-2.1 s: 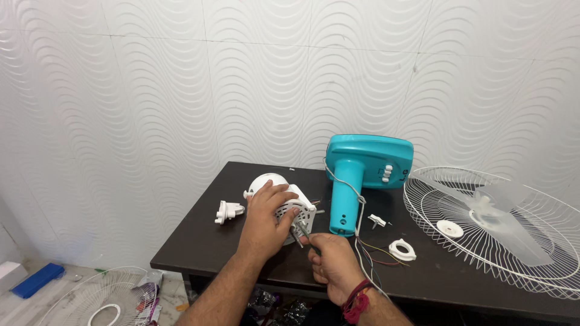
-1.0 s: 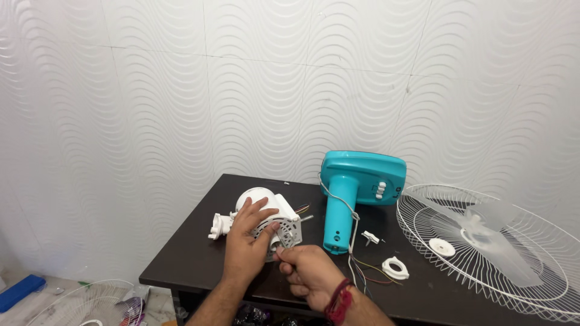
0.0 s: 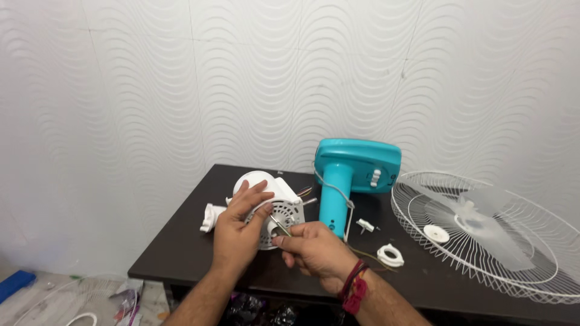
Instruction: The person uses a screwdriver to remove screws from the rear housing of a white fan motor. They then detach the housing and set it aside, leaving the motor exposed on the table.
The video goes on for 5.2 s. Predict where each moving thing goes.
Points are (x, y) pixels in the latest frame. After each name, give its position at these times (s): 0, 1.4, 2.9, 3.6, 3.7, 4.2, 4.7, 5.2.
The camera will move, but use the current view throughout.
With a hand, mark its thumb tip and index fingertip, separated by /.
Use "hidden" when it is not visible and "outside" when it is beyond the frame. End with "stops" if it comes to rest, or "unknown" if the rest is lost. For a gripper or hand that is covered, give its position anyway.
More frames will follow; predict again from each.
green-handled screwdriver: (284, 230) (294, 234) (291, 228) (295, 233) (298, 236) (309, 223) (310, 222) (304, 232)
left hand: (271, 206)/(273, 194) (281, 215)/(283, 200) (277, 215)/(282, 200) (275, 214)/(279, 198) (274, 215)/(278, 197) (275, 217)/(272, 195) (283, 223)/(270, 192) (267, 217)/(269, 194)
right hand: (274, 238)/(280, 249) (299, 243)/(288, 244) (294, 233)/(294, 241) (292, 234)/(296, 235) (291, 236)/(299, 241) (309, 232)/(301, 226) (315, 228)/(302, 226) (310, 237)/(308, 241)

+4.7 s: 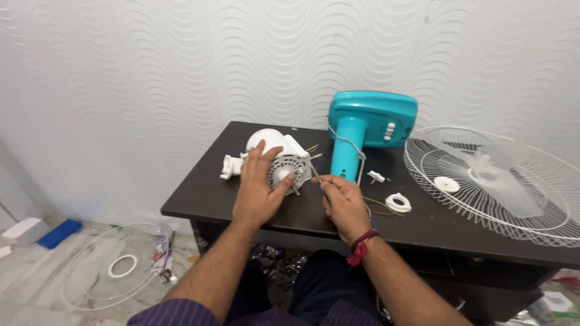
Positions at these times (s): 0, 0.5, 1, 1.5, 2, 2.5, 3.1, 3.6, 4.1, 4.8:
green-handled screwdriver: (319, 178) (313, 188) (306, 191) (304, 189) (304, 191) (300, 184) (304, 180) (308, 189) (307, 177) (316, 194)
left hand: (293, 178)/(279, 150) (278, 173)/(279, 152) (280, 175)/(278, 154) (278, 175)/(280, 152) (278, 175)/(281, 156) (278, 177)/(281, 157) (278, 176)/(280, 156) (277, 178)/(280, 157) (281, 179)/(283, 158) (296, 199)/(300, 186)
right hand: (324, 184)/(311, 183) (318, 193)/(317, 197) (309, 192)/(307, 199) (309, 193)/(308, 201) (309, 191)/(302, 194) (308, 187)/(303, 191) (305, 183)/(306, 184) (313, 184)/(305, 194) (299, 182)/(301, 183) (323, 199)/(324, 190)

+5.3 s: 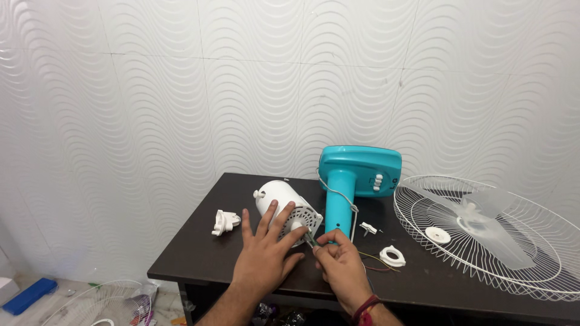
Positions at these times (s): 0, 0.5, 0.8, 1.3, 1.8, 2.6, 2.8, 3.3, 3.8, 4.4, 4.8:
white fan motor: (285, 206) (278, 204) (274, 205) stops
green-handled screwdriver: (315, 244) (315, 240) (301, 243) (299, 237) (298, 238) (296, 232) (296, 233) (299, 235) (303, 235) (303, 235) (299, 237)
left hand: (301, 257)/(304, 229) (296, 242)/(301, 219) (286, 241)/(286, 228) (283, 238)/(279, 235) (285, 239)/(280, 235) (284, 242)/(282, 236) (286, 242)/(284, 233) (286, 240)/(286, 230) (286, 241)/(286, 230) (286, 242)/(283, 236) (288, 240)/(282, 235)
right hand: (314, 248)/(317, 245) (320, 245)/(318, 234) (303, 250)/(301, 252) (302, 245)/(303, 253) (301, 246)/(303, 253) (301, 232)/(296, 241) (297, 242)/(304, 249) (303, 232)/(297, 241) (311, 233)/(300, 244) (312, 239)/(301, 242) (304, 242)/(299, 243)

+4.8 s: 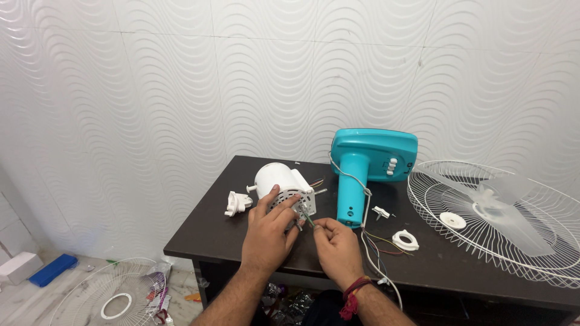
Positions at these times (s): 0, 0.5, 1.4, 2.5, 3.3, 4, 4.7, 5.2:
left hand: (300, 225)/(294, 219) (297, 228)/(295, 221) (296, 229)/(294, 224) (296, 228)/(294, 220) (291, 226)/(286, 187) stops
right hand: (316, 226)/(311, 227) (304, 226)/(306, 226) (313, 219)/(307, 224) (314, 219)/(308, 228) (309, 230)/(302, 225) (310, 223)/(305, 226) (304, 225)/(307, 226) (310, 227)/(299, 231)

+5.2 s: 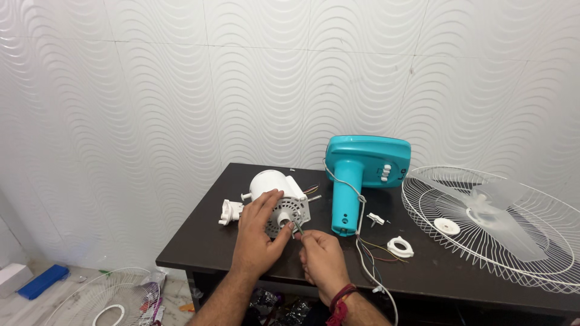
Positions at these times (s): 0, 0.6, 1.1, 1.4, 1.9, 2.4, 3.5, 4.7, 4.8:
green-handled screwdriver: (300, 231) (301, 229) (301, 227) (308, 232) (309, 230) (302, 224) (304, 215) stops
left hand: (290, 226)/(281, 193) (292, 227)/(279, 194) (291, 227)/(279, 194) (291, 228)/(278, 194) (290, 226)/(278, 194) (292, 226)/(279, 195) (270, 224)/(277, 193) stops
right hand: (306, 235)/(294, 238) (304, 233)/(297, 232) (302, 233)/(294, 229) (302, 232)/(304, 225) (306, 229)/(307, 229) (305, 224)/(302, 230) (308, 219)/(306, 221) (307, 216)/(313, 224) (309, 214)/(313, 225)

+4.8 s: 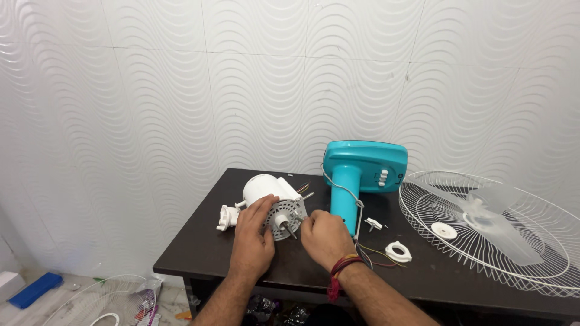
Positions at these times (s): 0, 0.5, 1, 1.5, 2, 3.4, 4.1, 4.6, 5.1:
green-handled screwdriver: (301, 218) (305, 222) (300, 216) (298, 216) (303, 217) (301, 223) (331, 237) (320, 244) (332, 220)
left hand: (268, 230)/(274, 197) (268, 230)/(274, 197) (267, 231)/(274, 198) (267, 231)/(274, 198) (267, 231)/(274, 198) (269, 231)/(275, 198) (262, 233)/(271, 197) (282, 207)/(270, 198) (279, 210)/(281, 198)
right hand: (306, 218)/(310, 230) (300, 224)/(306, 218) (305, 224)/(302, 221) (301, 225)/(299, 224) (301, 216)/(303, 214) (305, 229)/(298, 225) (329, 239)/(326, 232) (326, 233)/(328, 233) (341, 226)/(333, 222)

